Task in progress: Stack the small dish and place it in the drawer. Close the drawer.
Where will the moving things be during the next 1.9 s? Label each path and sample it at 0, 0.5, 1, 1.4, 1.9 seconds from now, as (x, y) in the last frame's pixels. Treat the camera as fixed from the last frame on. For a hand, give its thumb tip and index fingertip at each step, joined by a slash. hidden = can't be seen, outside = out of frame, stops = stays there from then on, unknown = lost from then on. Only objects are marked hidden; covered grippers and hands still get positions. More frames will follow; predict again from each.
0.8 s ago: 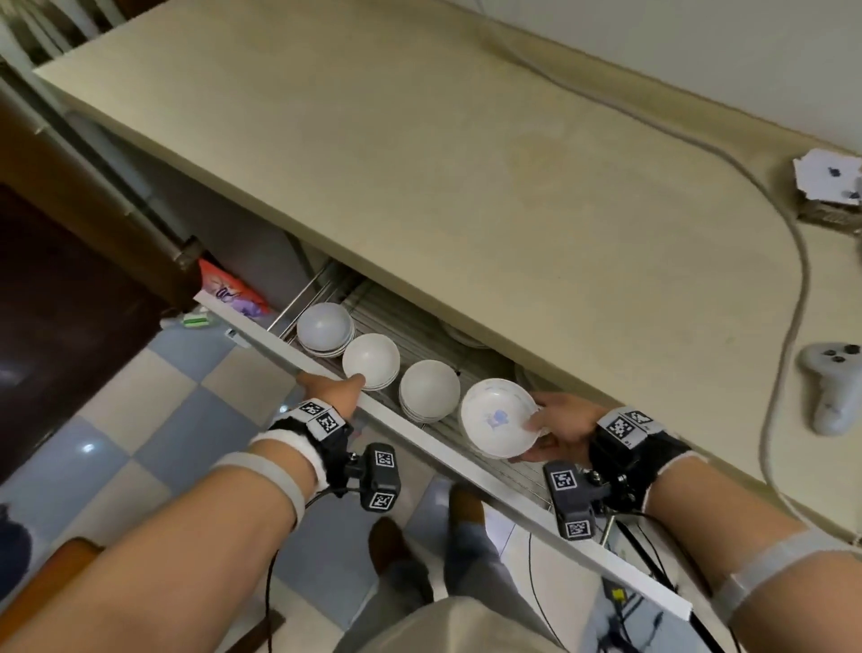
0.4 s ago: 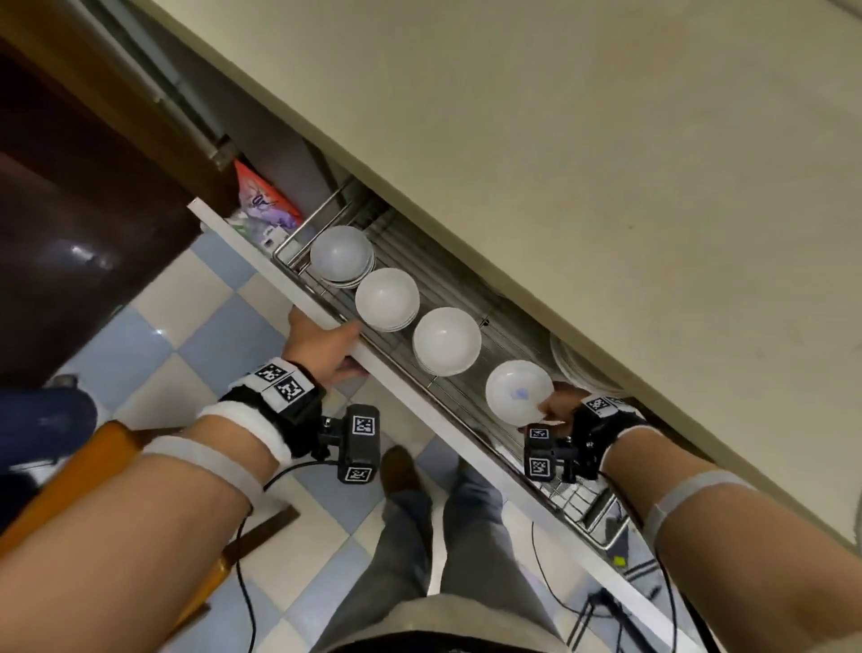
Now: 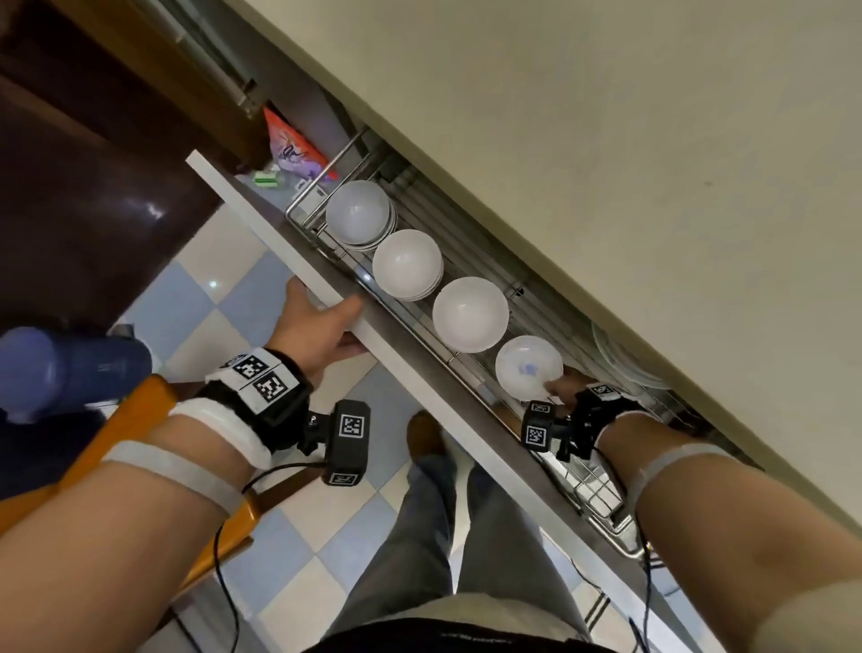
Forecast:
small white dish with blue motif: (528, 368) (532, 369) (476, 393) stops
white-fronted drawer with wire rack: (431, 366) (434, 367) (421, 369) (396, 346) (445, 319)
left hand: (361, 306)/(338, 282) (360, 306)/(336, 281) (364, 313)/(340, 304) (313, 259)/(323, 264) (327, 231)/(354, 224)
right hand: (546, 391)/(544, 373) (544, 394)/(546, 393) (599, 395)/(596, 397) (587, 470)/(550, 488) (553, 469)/(550, 436)

